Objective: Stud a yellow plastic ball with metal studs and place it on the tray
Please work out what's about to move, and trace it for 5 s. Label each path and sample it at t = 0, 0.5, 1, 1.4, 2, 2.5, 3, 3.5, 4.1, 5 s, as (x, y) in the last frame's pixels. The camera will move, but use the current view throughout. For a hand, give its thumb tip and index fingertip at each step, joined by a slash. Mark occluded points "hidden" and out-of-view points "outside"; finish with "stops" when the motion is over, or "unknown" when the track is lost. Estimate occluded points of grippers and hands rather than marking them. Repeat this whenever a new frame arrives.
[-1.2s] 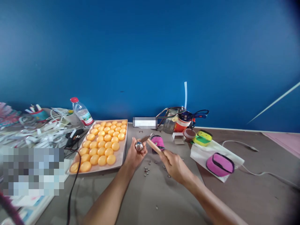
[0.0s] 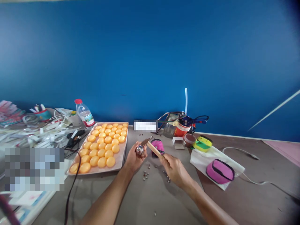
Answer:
right hand: (162, 159)/(164, 166) (163, 158)/(167, 166) (164, 159)/(165, 165) (165, 157)/(167, 164) (163, 158)/(162, 160) (164, 157)/(163, 160) (162, 157)/(163, 162) (162, 157)/(163, 163) (160, 160)/(159, 163) (160, 159)/(159, 162)

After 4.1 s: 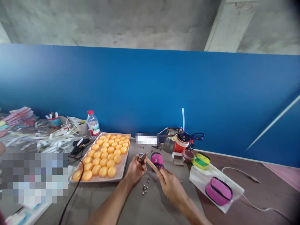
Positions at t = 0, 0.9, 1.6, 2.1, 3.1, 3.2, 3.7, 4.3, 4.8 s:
wooden-handled hammer: (157, 171) (158, 169) (158, 170) (158, 171) (158, 172) (160, 168) (175, 161) (178, 170) (183, 176)
right hand: (161, 173)/(160, 177) (160, 173)/(159, 176) (160, 173)/(158, 176) (160, 173)/(159, 177) (160, 174)/(159, 179) (162, 171)/(162, 176) (175, 163)/(174, 164) (176, 168)/(176, 167) (173, 177)/(167, 178)

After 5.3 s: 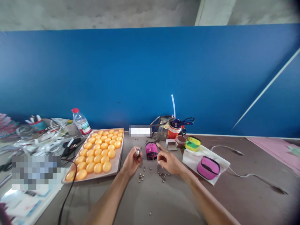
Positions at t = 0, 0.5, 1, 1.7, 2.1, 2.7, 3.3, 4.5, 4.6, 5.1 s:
right hand: (161, 162)/(159, 163) (153, 164)/(151, 162) (146, 157)/(147, 155) (144, 155)/(144, 155) (144, 157)/(144, 157) (144, 157)/(144, 156) (145, 156)/(146, 156) (160, 151)/(160, 151) (162, 154)/(161, 154) (164, 164)/(162, 164)

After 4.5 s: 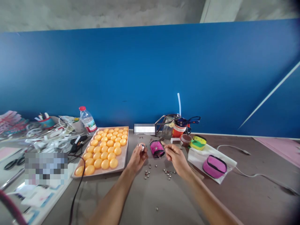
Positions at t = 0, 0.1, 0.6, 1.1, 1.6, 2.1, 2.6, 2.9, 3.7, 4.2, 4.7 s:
left hand: (142, 145)/(144, 147) (143, 146)/(144, 146) (143, 146)/(145, 146) (136, 143)/(144, 146) (136, 142)/(144, 146) (137, 142)/(144, 146) (138, 143)/(146, 146) (141, 144)/(148, 147) (144, 147)/(148, 149) stops
right hand: (166, 148)/(165, 148) (167, 151)/(167, 152) (169, 162)/(167, 161) (160, 165)/(157, 167) (159, 166)/(157, 168) (155, 160)/(155, 160) (150, 151)/(149, 150) (150, 152)/(150, 153) (149, 154)/(148, 156) (149, 154)/(149, 155) (150, 154)/(151, 154)

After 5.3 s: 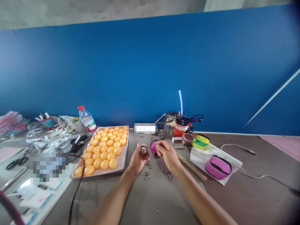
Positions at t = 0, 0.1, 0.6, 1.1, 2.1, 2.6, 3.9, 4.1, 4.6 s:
left hand: (141, 144)/(147, 147) (141, 145)/(145, 146) (139, 143)/(142, 146) (135, 142)/(142, 145) (140, 144)/(142, 143) (139, 143)/(143, 144) (146, 149)/(150, 149) stops
right hand: (156, 146)/(157, 146) (160, 143)/(160, 143) (163, 142)/(163, 142) (175, 154)/(175, 152) (170, 156)/(167, 154) (154, 165)/(151, 166) (151, 153)/(150, 154) stops

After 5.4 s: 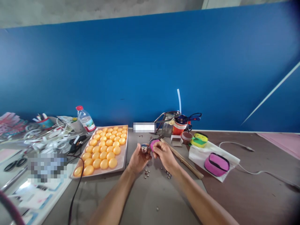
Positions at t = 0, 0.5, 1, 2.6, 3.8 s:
wooden-handled hammer: (180, 157) (180, 157) (180, 157) (180, 157) (172, 149)
left hand: (140, 144)/(148, 146) (137, 143)/(145, 144) (139, 144)/(145, 146) (147, 150)/(142, 143) (146, 146)/(143, 144)
right hand: (153, 148)/(155, 149) (151, 151)/(151, 152) (149, 153)/(149, 153) (163, 144)/(160, 138) (173, 149)/(171, 148)

